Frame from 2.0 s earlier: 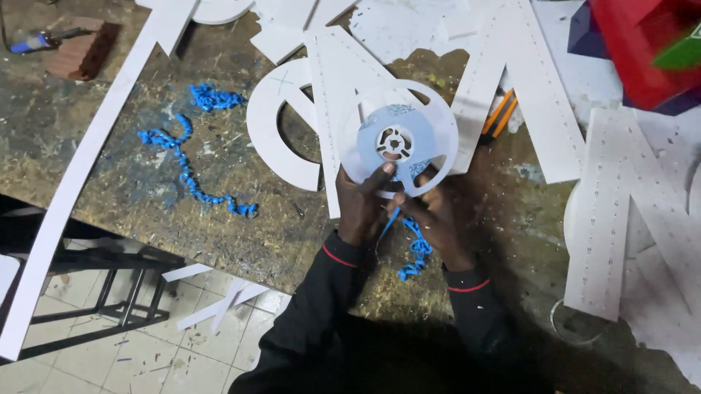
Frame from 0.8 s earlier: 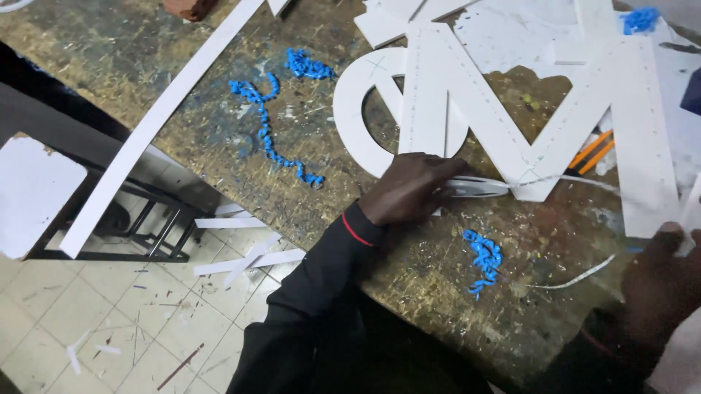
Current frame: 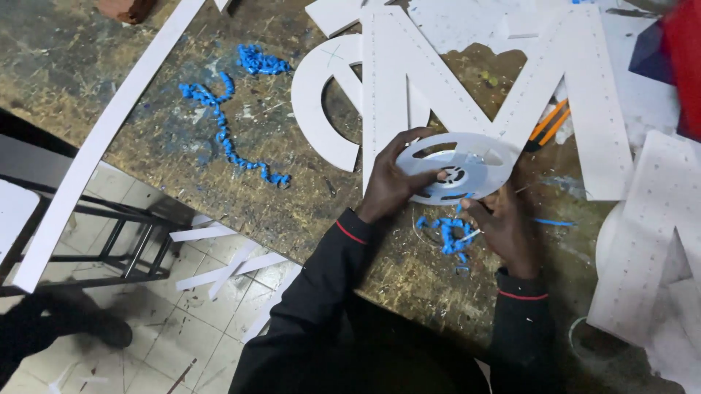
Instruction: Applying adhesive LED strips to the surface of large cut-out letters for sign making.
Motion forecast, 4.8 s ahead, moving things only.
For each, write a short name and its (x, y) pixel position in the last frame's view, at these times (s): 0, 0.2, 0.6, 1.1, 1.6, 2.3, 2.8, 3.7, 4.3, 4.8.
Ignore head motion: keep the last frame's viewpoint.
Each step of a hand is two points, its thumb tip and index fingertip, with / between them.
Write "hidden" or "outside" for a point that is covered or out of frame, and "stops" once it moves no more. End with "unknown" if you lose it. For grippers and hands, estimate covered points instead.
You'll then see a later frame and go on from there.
translucent plastic reel: (455, 171) (436, 159) (350, 133) (403, 150) (365, 140) (384, 149) (393, 147) (385, 150) (417, 163) (665, 158)
LED strip with blue backing: (469, 232) (474, 216) (548, 189) (412, 212) (534, 148) (501, 141) (552, 189) (553, 197) (559, 196) (513, 191)
left hand: (450, 173)/(434, 127) (441, 165)/(426, 112) (337, 138)/(347, 121) (389, 153)/(405, 145) (340, 141)/(357, 128) (365, 152)/(378, 141) (378, 152)/(392, 145) (372, 153)/(386, 141) (425, 161)/(436, 157) (373, 181)/(375, 173)
right hand: (456, 197)/(475, 168) (481, 195)/(482, 175) (662, 196)/(676, 166) (441, 187)/(458, 140) (634, 192)/(655, 156) (531, 150)/(530, 152) (425, 176)/(438, 136) (436, 172)/(430, 158) (446, 187)/(454, 152) (508, 220)/(504, 203)

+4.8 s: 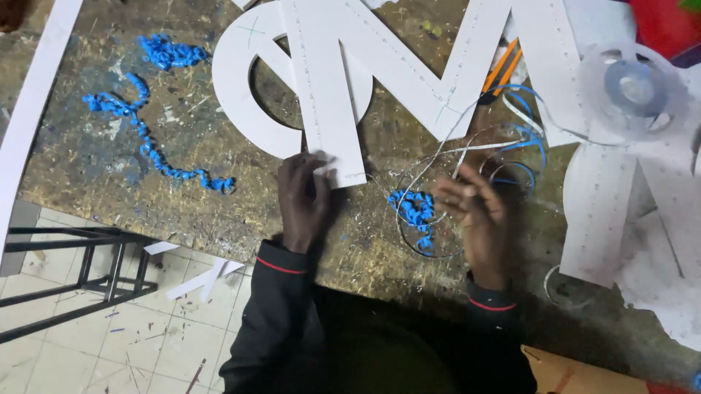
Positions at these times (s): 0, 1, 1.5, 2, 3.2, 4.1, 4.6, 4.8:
LED strip with blue backing: (471, 153) (464, 141) (476, 128) (468, 104) (456, 92) (454, 92) (478, 135) (490, 127)
crumpled blue backing tape: (414, 212) (414, 212) (414, 212) hidden hidden hidden (366, 142) (373, 148)
left hand: (322, 169)/(323, 159) (348, 176)/(355, 168) (347, 188)/(353, 178) (351, 174)/(358, 164) (347, 188)/(355, 173) (353, 190)/(355, 171) (347, 128)/(336, 107) (351, 128)/(327, 96)
right hand: (470, 185)/(466, 165) (354, 159)/(348, 157) (355, 154)/(348, 150) (338, 134)/(342, 132) (324, 109)/(334, 103) (328, 105)/(338, 104) (354, 124)/(346, 87) (367, 130)/(362, 94)

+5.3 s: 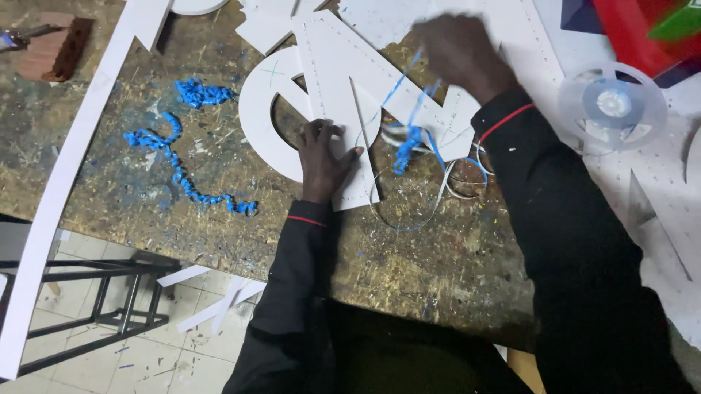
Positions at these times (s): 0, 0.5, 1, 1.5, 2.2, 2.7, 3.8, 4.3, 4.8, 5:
LED strip with blue backing: (449, 170) (465, 155) (462, 160) (462, 160) (462, 160) (485, 151) (439, 248) (456, 204) (475, 190) (478, 207)
large white letter M: (444, 115) (444, 115) (441, 115) (446, 116) (429, 124) (441, 126) (415, 190) (422, 193) stops
crumpled blue backing tape: (407, 148) (383, 136) (383, 136) (383, 136) (383, 136) hidden (459, 106) (462, 102) (526, 151) (526, 151)
left hand: (362, 148)/(340, 132) (360, 145)/(340, 134) (347, 206)/(314, 187) (344, 199)/(311, 180) (311, 183)/(285, 142) (320, 195)/(298, 164) (301, 192)/(302, 184) (328, 171)/(332, 163) (333, 172)/(329, 169) (328, 177)/(327, 174)
right hand: (402, 63)/(394, 65) (373, 198)/(359, 188) (381, 185)/(371, 168) (370, 191)/(377, 177) (461, 244)/(452, 220) (350, 151)/(356, 108) (398, 129)/(399, 105) (399, 135)/(393, 133) unknown

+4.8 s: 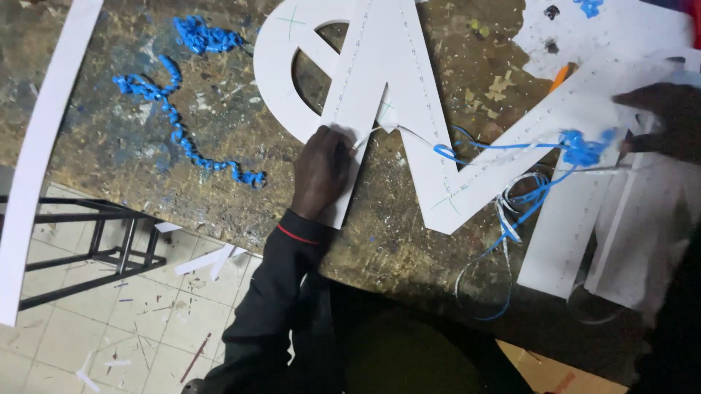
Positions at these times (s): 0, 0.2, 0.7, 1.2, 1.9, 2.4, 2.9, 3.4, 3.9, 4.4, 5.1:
LED strip with blue backing: (515, 202) (513, 220) (369, 145) (350, 140) (354, 119) (355, 114) (357, 113) (368, 87) (364, 106) (379, 68) (380, 68)
left hand: (352, 154)/(349, 150) (346, 158)/(346, 155) (341, 183)/(342, 161) (333, 185)/(339, 176) (333, 181)/(340, 178) (334, 182)/(340, 180) (336, 183)/(345, 162) (357, 127)/(367, 98) (347, 175)/(362, 145) (366, 84)/(372, 85) (366, 69)/(369, 74)

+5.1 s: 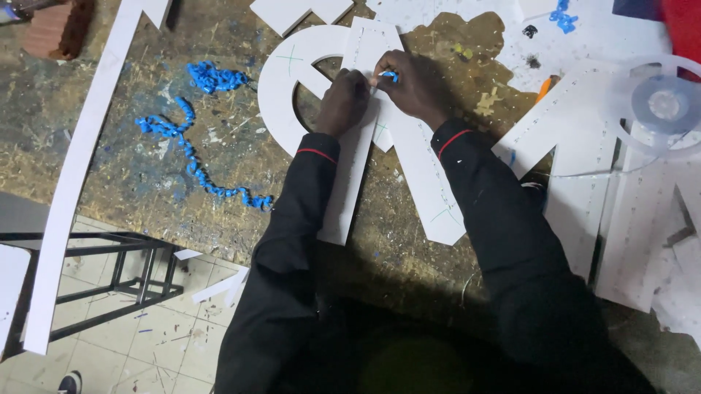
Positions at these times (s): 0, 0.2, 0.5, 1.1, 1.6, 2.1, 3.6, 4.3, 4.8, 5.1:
LED strip with blue backing: (373, 85) (371, 89) (373, 87) (372, 86) (375, 86) (379, 81) (386, 84) (378, 65) stops
left hand: (363, 87)/(366, 92) (364, 91)/(366, 92) (361, 91)/(367, 93) (368, 92)/(365, 80) (369, 93)/(370, 88) (373, 90)/(369, 85) (368, 92)/(368, 91) (366, 89)/(365, 84) (365, 106)/(374, 87) (367, 107)/(374, 83)
right hand: (371, 78)/(377, 78) (378, 78)/(378, 78) (375, 76)/(377, 80) (376, 78)/(369, 80) (374, 80)/(371, 80) (388, 80)/(382, 80) (421, 70)/(409, 77) (389, 28)/(377, 37) stops

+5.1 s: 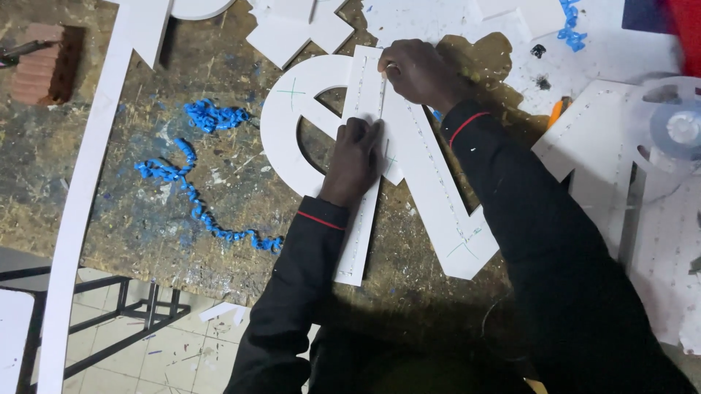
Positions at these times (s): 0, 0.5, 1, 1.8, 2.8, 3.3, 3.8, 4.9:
LED strip with blue backing: (382, 101) (384, 100) (391, 95) (390, 112) (391, 127) (392, 137) (394, 144) (398, 156)
left hand: (375, 146)/(381, 122) (382, 140)/(384, 118) (384, 105)/(380, 112) (384, 99)/(381, 97) (386, 98)/(379, 95) (384, 97)/(376, 96) (391, 148)/(392, 121) (385, 147)/(389, 120)
right hand: (391, 66)/(381, 72) (395, 68)/(385, 77) (396, 76)/(395, 85) (396, 114)/(393, 117) (399, 153)/(394, 139) (406, 179)/(396, 160) (404, 176)/(394, 157) (411, 196)/(402, 172)

